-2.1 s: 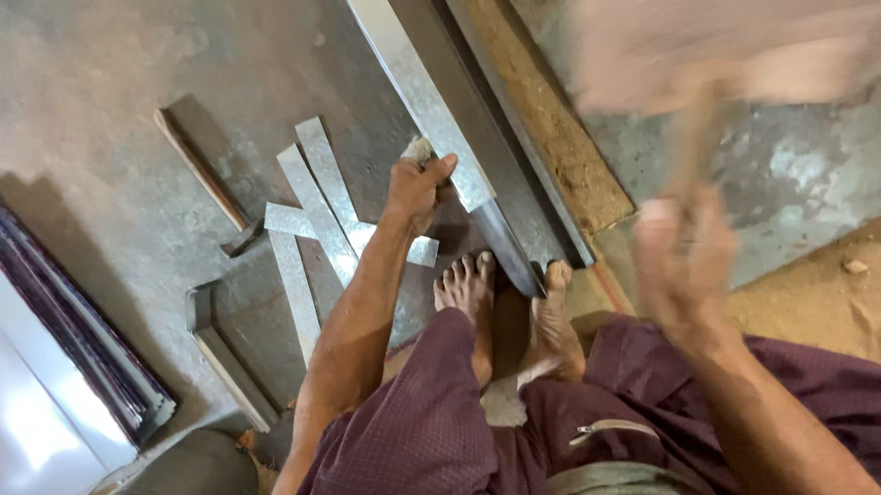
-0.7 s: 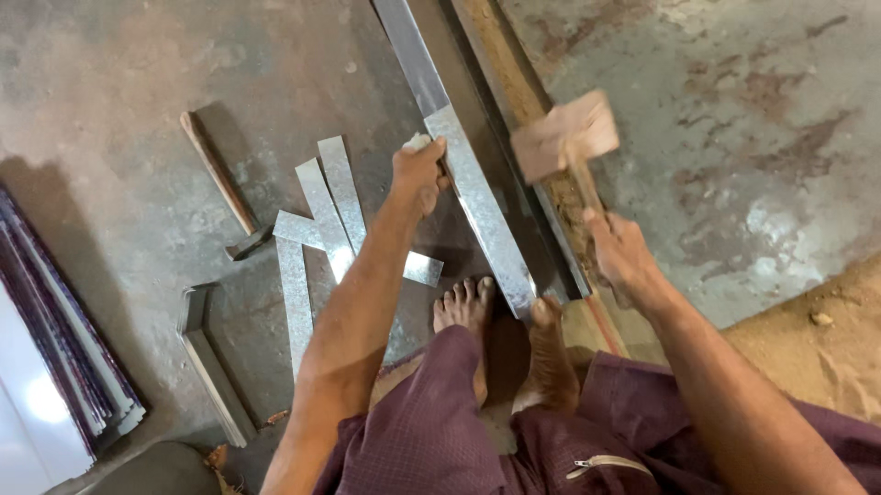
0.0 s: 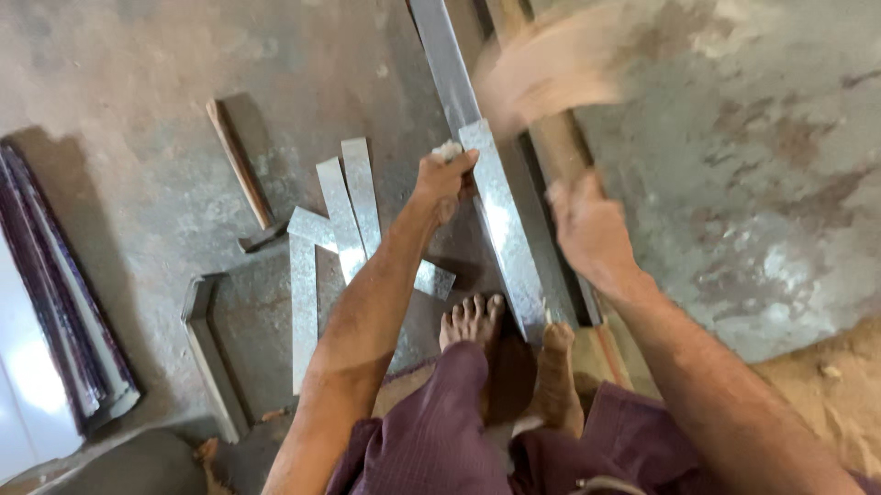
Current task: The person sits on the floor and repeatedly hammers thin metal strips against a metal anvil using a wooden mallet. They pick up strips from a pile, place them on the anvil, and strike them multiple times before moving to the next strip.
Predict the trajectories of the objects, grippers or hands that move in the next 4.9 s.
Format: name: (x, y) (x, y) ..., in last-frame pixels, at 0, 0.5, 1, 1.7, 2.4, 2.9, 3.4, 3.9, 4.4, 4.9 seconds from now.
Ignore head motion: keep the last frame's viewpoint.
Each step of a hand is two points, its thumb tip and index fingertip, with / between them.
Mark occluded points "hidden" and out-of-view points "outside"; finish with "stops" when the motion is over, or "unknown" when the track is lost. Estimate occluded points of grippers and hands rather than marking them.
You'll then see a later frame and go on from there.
wooden mallet: (553, 89) (611, 74) (579, 174) (624, 265) (686, 155) (552, 117) (560, 183) (809, 238) (678, 243) (634, 195)
galvanized metal strip: (505, 227) (506, 224) (499, 219) (500, 224) (502, 222) (501, 226) (501, 229) (480, 179) (480, 180) (482, 192)
left hand: (478, 147)/(476, 149) (478, 148)/(477, 150) (478, 145)/(479, 152) (476, 151)/(477, 154) (482, 147)/(483, 154) (483, 143)/(483, 153) (490, 175)/(491, 193) (475, 129)/(470, 144) (479, 133)/(471, 144) (479, 145)/(472, 161)
right hand: (578, 164)/(595, 176) (591, 186)/(601, 193) (601, 257)/(613, 257) (644, 363)/(655, 363) (630, 264)/(631, 268) (575, 196)/(592, 205) (571, 253)/(588, 259) (680, 293)/(655, 317) (642, 311)/(624, 335) (640, 262)/(622, 282)

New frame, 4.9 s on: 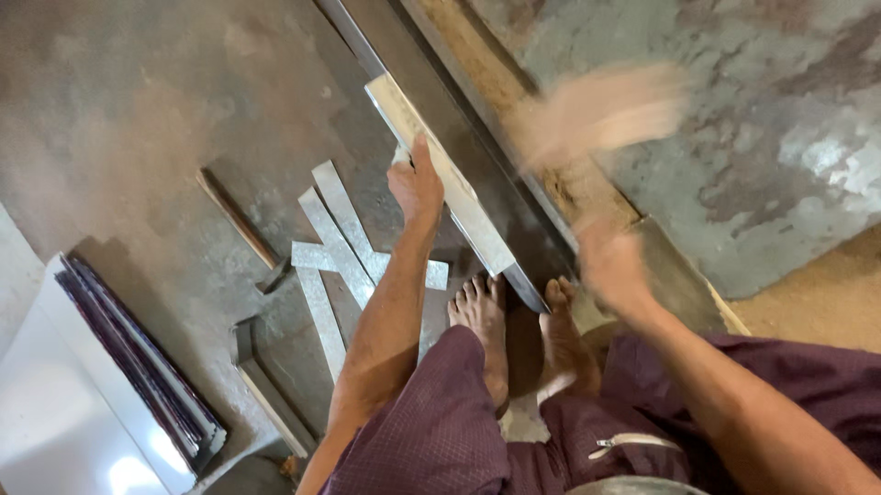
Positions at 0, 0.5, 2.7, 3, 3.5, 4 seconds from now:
wooden mallet: (599, 127) (672, 67) hidden (625, 158) (604, 210) (614, 195)
galvanized metal strip: (443, 175) (456, 192) (467, 165) (473, 141) (481, 156) (472, 151)
left hand: (420, 132)/(427, 148) (431, 152)/(436, 163) (434, 122)/(435, 135) (448, 123)/(441, 121) (452, 131)/(448, 130) (452, 141)/(448, 134)
right hand: (625, 195)/(614, 221) (607, 175)/(600, 203) (527, 270)/(550, 261) (660, 254)/(675, 263) (619, 286)/(644, 281) (652, 296)/(667, 286)

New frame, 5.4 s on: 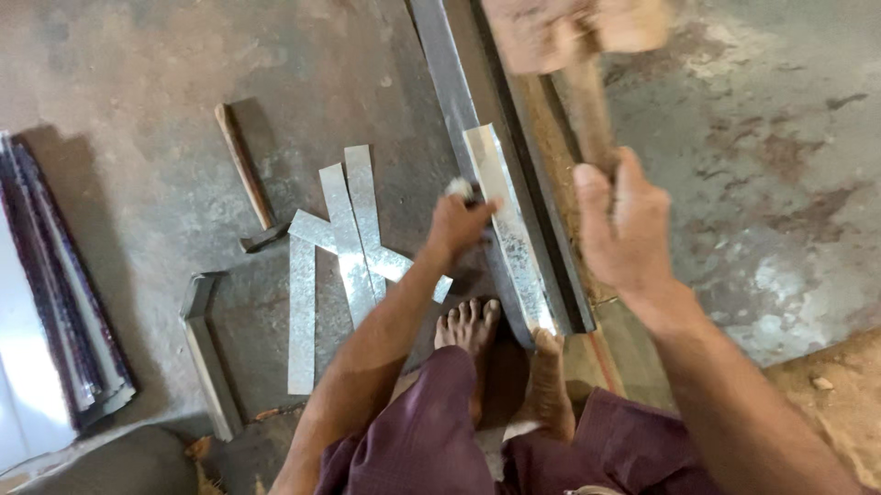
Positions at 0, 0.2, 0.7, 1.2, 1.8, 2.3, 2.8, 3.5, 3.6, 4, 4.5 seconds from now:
wooden mallet: (581, 44) (681, 58) (575, 250) (649, 257) (592, 258) (576, 243) (744, 231) (695, 220) (581, 238) (683, 220) (811, 212)
galvanized metal strip: (511, 231) (512, 232) (512, 226) (509, 226) (424, 274) (425, 271) (431, 273) (427, 275) (422, 275) (451, 252) (462, 238)
left hand: (499, 199)/(488, 193) (478, 129)/(466, 142) (487, 140)/(475, 148) (494, 157)/(499, 164) (500, 255)/(505, 235) (502, 252)/(505, 230) (499, 254)/(499, 236) (502, 255)/(500, 235) (493, 258)/(484, 241) (478, 252)/(477, 231) (494, 236)/(494, 217)
right hand: (591, 176)/(595, 180) (630, 202)/(630, 217) (599, 323)/(617, 316) (651, 355)/(658, 359) (630, 328)/(630, 360) (603, 336)/(624, 336) (657, 317)/(634, 337) (643, 275)/(625, 307) (604, 298)/(608, 331) (674, 308)/(666, 328) (686, 322)/(684, 316)

